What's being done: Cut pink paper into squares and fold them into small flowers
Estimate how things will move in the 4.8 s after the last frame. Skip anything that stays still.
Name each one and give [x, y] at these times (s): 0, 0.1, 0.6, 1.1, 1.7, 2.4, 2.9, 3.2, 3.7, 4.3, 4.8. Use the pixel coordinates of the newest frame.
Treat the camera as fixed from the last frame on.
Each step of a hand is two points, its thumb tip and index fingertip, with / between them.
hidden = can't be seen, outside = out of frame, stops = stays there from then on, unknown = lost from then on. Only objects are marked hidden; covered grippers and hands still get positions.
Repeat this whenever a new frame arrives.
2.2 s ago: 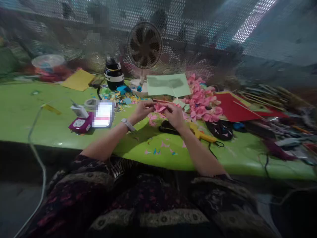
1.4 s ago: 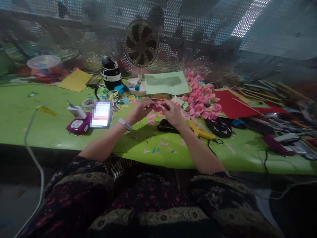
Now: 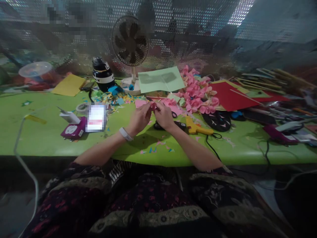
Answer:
left hand: [150, 109]/[154, 104] [149, 113]/[154, 102] [151, 113]/[155, 101] [148, 106]/[152, 102] [147, 105]/[150, 103] [151, 108]/[152, 107] [152, 105]/[152, 106] [153, 107]/[153, 103] [151, 105]/[150, 106] [151, 104]/[147, 109] [148, 100]/[147, 107]
right hand: [154, 108]/[149, 107] [153, 111]/[146, 105] [152, 105]/[153, 111] [154, 104]/[150, 106] [152, 107]/[149, 103] [153, 108]/[149, 105] [153, 104]/[153, 104] [156, 103]/[157, 101] [154, 106]/[154, 103] stops

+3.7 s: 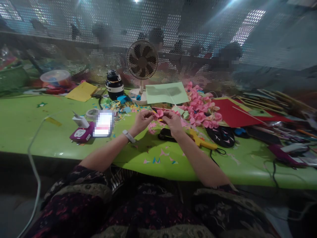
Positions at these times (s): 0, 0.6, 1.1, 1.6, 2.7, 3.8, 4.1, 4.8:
small pink paper flower: [160, 114] [159, 114] [157, 113] [157, 113] [158, 112] [168, 116] [167, 116] [159, 120]
left hand: [157, 116]/[156, 117] [158, 115]/[153, 119] [155, 111]/[153, 117] [158, 115]/[154, 119] [154, 115]/[153, 114] [145, 121]/[146, 122] [146, 121]/[146, 122] [156, 122]/[157, 118]
right hand: [160, 117]/[160, 114] [159, 117]/[160, 118] [159, 116]/[159, 116] [159, 116]/[159, 118] [161, 117]/[162, 120] [171, 118]/[171, 121] [170, 119]/[170, 122] [164, 122]/[162, 124]

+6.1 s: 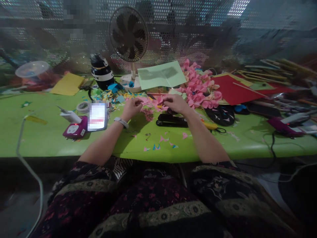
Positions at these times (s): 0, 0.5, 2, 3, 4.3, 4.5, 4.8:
small pink paper flower: [159, 101] [169, 93] [177, 89] [164, 98] [188, 96] hidden hidden
small pink paper square: hidden [170, 103] [170, 100] [139, 114] [130, 113] stops
left hand: [140, 106]/[144, 104] [139, 105]/[139, 102] [170, 96]/[168, 95] [137, 108]/[138, 107] [130, 107]/[131, 105] stops
right hand: [164, 103]/[161, 105] [173, 97]/[170, 99] [180, 92]/[177, 93] [166, 102]/[164, 103] [189, 97]/[189, 98] [192, 104]/[192, 105] [178, 112]/[181, 106]

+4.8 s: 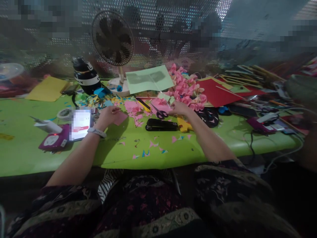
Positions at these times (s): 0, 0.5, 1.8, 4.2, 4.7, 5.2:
small pink paper square: [163, 107] [168, 104] [168, 116] stops
large pink paper sheet: hidden hidden hidden [147, 91] [143, 81] [126, 60]
left hand: [119, 112]/[120, 110] [117, 112]/[120, 109] [134, 99]/[136, 97] [145, 90]/[143, 86] [136, 74]/[134, 70] [117, 51]/[118, 45]
right hand: [167, 115]/[170, 109] [173, 102]/[174, 103] [146, 99]/[144, 98] [152, 93]/[148, 86] [150, 90]/[149, 88] [153, 94]/[153, 91]

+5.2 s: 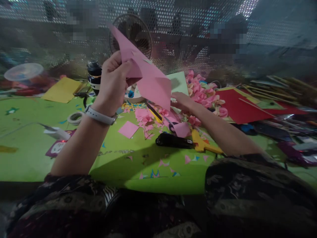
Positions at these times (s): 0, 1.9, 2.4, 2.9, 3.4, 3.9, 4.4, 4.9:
large pink paper sheet: [144, 71] [140, 131] [139, 128] [138, 135] stops
black stapler: [174, 141] [181, 146] [183, 149] stops
left hand: [135, 62]/[137, 56] [141, 156]/[138, 150] [155, 167]/[152, 153] [132, 171]/[135, 161] [123, 151]/[121, 144] [144, 177]/[145, 154] [145, 180]/[142, 154] [147, 180]/[142, 153]
right hand: [166, 103]/[166, 99] [156, 137]/[153, 134] [139, 162]/[142, 150] [153, 160]/[148, 156] [153, 150]/[156, 152] [154, 150]/[152, 146] [156, 149]/[154, 150] [156, 150]/[154, 144]

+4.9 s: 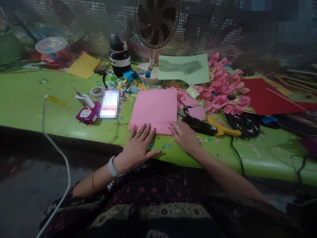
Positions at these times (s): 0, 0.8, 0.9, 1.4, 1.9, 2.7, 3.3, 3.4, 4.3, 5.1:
large pink paper sheet: [155, 111] [155, 111] [155, 111] [155, 111] [156, 109] [155, 122] [152, 127] [153, 127] [154, 122] [162, 111]
left hand: [159, 152]/[158, 127] [159, 152]/[158, 128] [159, 152]/[158, 128] [158, 150]/[158, 128] [140, 125]/[139, 115] [130, 119]/[128, 117] [133, 119]/[129, 108] [135, 125]/[136, 112] [151, 145]/[156, 127] [163, 126]/[163, 115]
right hand: [170, 128]/[167, 124] [170, 128]/[166, 125] [170, 128]/[166, 125] [171, 129]/[166, 127] [179, 128]/[172, 125] [179, 137]/[198, 113] [172, 133]/[172, 117] [173, 132]/[172, 119] [160, 142]/[158, 131] [173, 127]/[168, 117]

